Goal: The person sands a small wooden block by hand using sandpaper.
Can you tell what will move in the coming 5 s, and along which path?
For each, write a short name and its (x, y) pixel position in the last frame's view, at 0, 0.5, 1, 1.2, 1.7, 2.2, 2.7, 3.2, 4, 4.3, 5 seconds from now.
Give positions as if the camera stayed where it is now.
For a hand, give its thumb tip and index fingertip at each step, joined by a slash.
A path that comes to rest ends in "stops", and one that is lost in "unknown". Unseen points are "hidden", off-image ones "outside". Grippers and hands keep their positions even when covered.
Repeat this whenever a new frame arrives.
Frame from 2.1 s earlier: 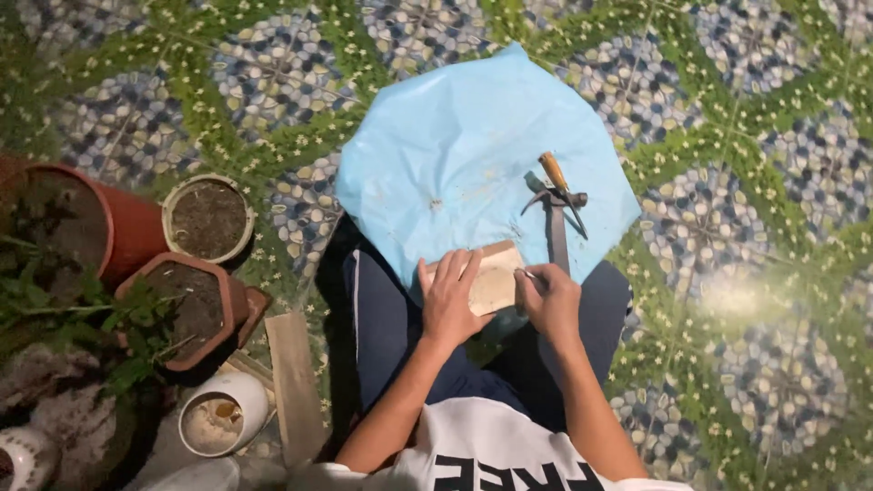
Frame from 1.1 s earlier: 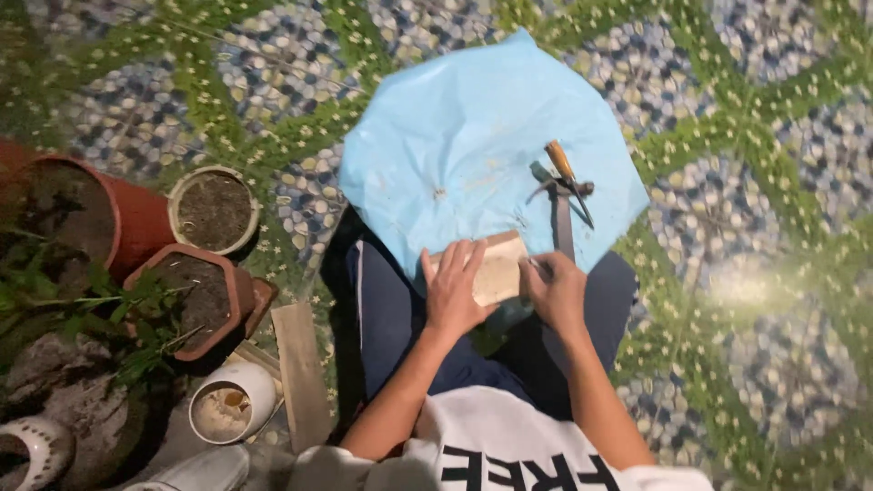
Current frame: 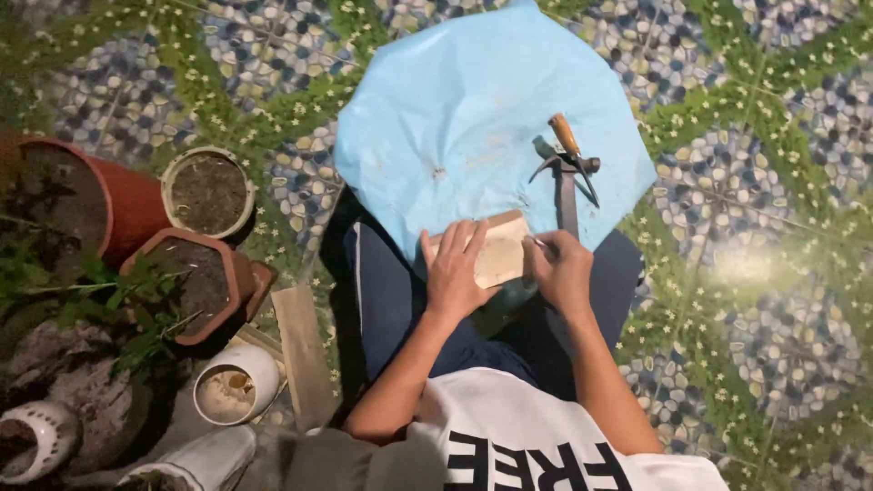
folded piece of sandpaper: (539, 244) (544, 260) (545, 252) (545, 264) (545, 247) (544, 267) (546, 255) (549, 265) (546, 258) (546, 259) (550, 264)
right hand: (525, 244)/(535, 242) (530, 259)/(538, 258) (533, 249)/(543, 249) (530, 264)/(540, 265) (530, 246)/(541, 247) (529, 266)/(539, 268) (531, 253)/(541, 253) (533, 266)/(544, 267) (532, 258)/(542, 260) (533, 259)/(542, 260) (535, 265)/(547, 264)

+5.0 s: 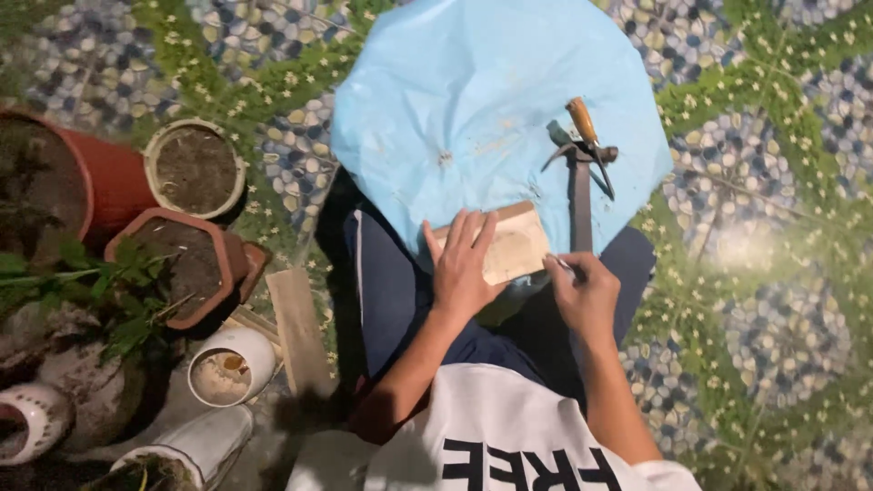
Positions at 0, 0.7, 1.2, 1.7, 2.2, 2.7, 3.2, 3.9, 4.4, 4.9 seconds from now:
small wooden block: (495, 245) (497, 246) (479, 251) (466, 258) stops
folded piece of sandpaper: (562, 263) (562, 262) (538, 307) (527, 301) (515, 270) (508, 266) (504, 253) (505, 264) (500, 247) (499, 241)
left hand: (502, 283)/(494, 218) (500, 287)/(499, 218) (464, 283)/(402, 243) (476, 256)/(447, 264) (460, 265)/(455, 275) (462, 260)/(456, 273) (458, 264)/(453, 277) stops
right hand: (546, 264)/(559, 263) (547, 254)/(556, 254) (525, 302)/(531, 302) (516, 298)/(523, 300) (499, 267)/(509, 266) (493, 263)/(499, 263) (487, 252)/(497, 251) (492, 259)/(501, 260) (486, 244)/(496, 244) (485, 236)/(495, 237)

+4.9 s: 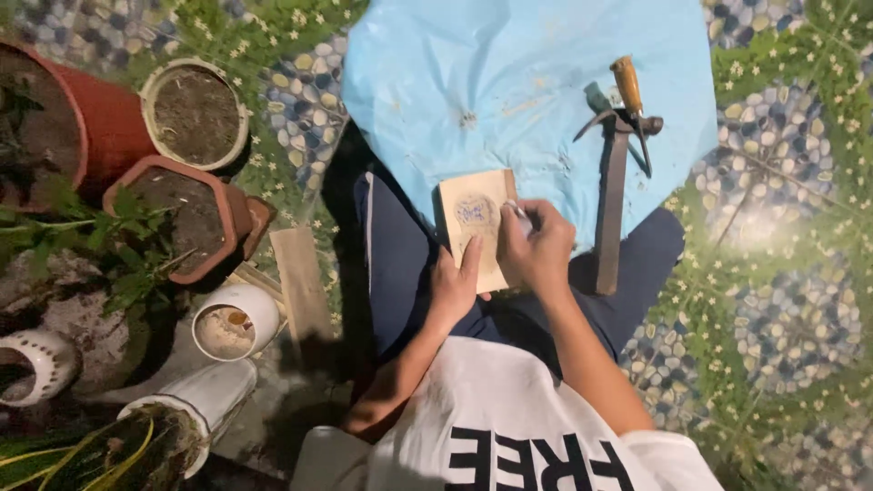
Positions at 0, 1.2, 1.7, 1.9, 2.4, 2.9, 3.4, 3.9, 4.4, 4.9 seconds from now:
folded piece of sandpaper: (520, 215) (515, 195) (521, 212) (523, 217) (519, 194) (516, 186) (518, 181) stops
right hand: (505, 210)/(516, 211) (503, 189)/(512, 192) (505, 203)/(515, 205) (506, 212)/(520, 211) (504, 189)/(513, 191) (501, 179)/(511, 182) (501, 175)/(513, 176) stops

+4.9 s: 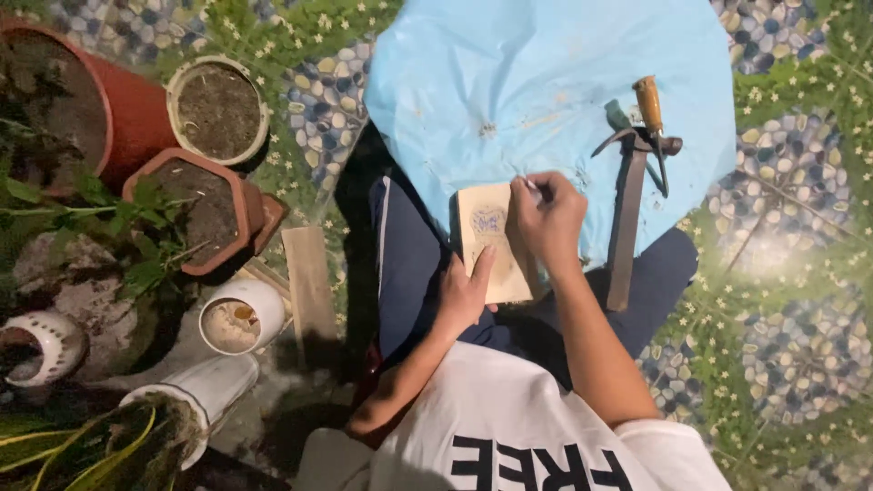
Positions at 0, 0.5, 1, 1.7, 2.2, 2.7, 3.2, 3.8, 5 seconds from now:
folded piece of sandpaper: (532, 188) (531, 189) (526, 197) (540, 240) (540, 230) (538, 223) (530, 207) (544, 202) (553, 232)
right hand: (518, 183)/(525, 186) (515, 184)/(527, 187) (512, 192)/(523, 192) (527, 236)/(536, 237) (521, 224)/(535, 228) (522, 219)/(533, 218) (513, 201)/(526, 203) (528, 194)/(534, 195) (547, 244)/(558, 244)

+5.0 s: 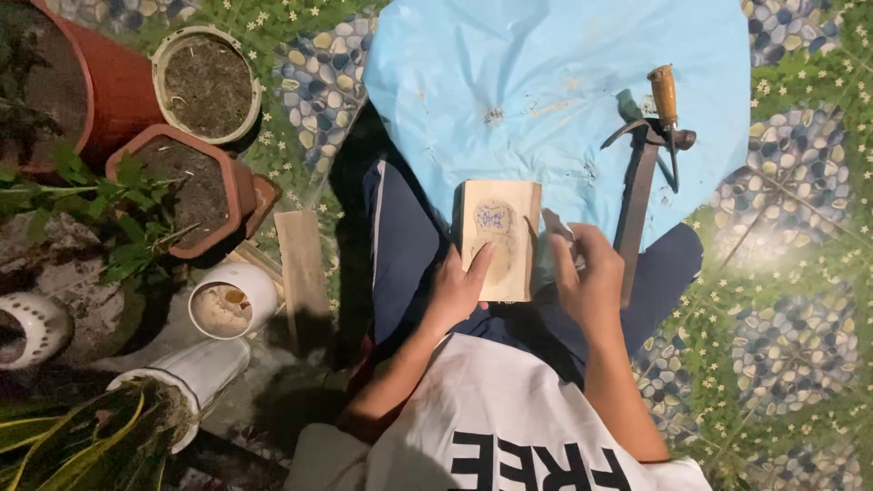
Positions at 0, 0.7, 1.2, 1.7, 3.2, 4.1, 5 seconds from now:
folded piece of sandpaper: (557, 225) (531, 209) (535, 211) (532, 200) (535, 224) (537, 224) (538, 233)
right hand: (550, 237)/(561, 237) (532, 216)/(538, 212) (527, 209)/(540, 215) (522, 198)/(537, 206) (524, 220)/(538, 231) stops

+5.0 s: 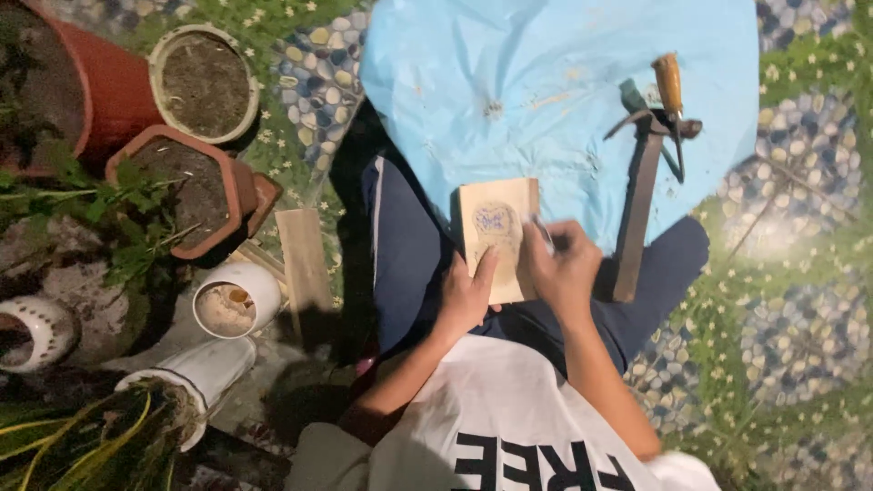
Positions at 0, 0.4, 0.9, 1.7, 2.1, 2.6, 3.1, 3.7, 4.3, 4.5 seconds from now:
small wooden block: (499, 240) (503, 242) (500, 243) (500, 243) (501, 244) (503, 249) (501, 246) (497, 253) (493, 259) (493, 272)
folded piece of sandpaper: (542, 233) (544, 245) (542, 241) (539, 223) (532, 190) (534, 182) (551, 300) (537, 313) (532, 287) (535, 268)
left hand: (490, 246)/(482, 262) (496, 249)/(484, 269) (494, 250)/(486, 265) (497, 249)/(487, 268) (496, 249)/(488, 266) (501, 253)/(490, 273) (496, 279)/(483, 268) (495, 288)/(469, 263) (487, 296)/(457, 267) (489, 306)/(459, 275)
right hand: (527, 224)/(543, 234) (533, 239)/(545, 248) (530, 234)/(544, 245) (525, 218)/(543, 226) (522, 186)/(536, 195) (523, 182)/(538, 189) (551, 284)/(559, 293) (529, 306)/(541, 309) (523, 282)/(533, 279) (524, 263)/(536, 262)

